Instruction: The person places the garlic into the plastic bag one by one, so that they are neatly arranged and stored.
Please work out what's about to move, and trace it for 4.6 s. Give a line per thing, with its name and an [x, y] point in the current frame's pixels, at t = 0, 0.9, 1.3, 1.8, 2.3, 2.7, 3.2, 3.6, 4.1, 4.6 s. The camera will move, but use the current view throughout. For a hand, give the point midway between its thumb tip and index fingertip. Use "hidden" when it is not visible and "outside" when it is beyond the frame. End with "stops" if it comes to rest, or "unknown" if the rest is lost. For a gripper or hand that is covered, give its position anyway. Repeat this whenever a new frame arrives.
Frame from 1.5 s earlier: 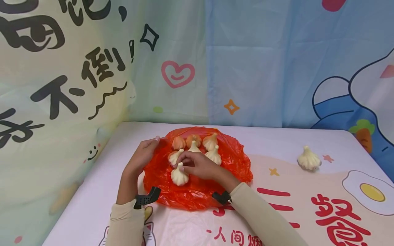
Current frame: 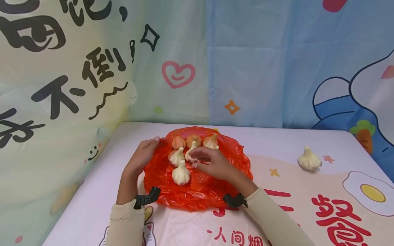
white garlic bulb: [309, 160] [309, 160] [309, 160] [309, 160] [309, 160] [307, 161] [305, 162] [300, 160] [291, 154] [275, 148]
right hand: [196, 159] [239, 157] [267, 152] [301, 142] [315, 145] [307, 152] [306, 153] [305, 150] [294, 144] [279, 139]

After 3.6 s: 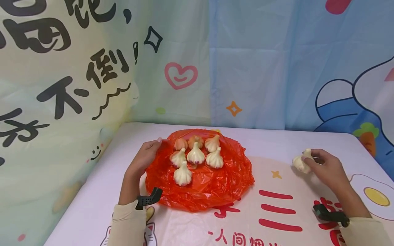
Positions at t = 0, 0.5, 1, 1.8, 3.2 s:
white garlic bulb: [303, 163] [293, 156] [277, 150] [247, 150] [204, 165]
right hand: [308, 153] [297, 146] [281, 141] [252, 140] [209, 157]

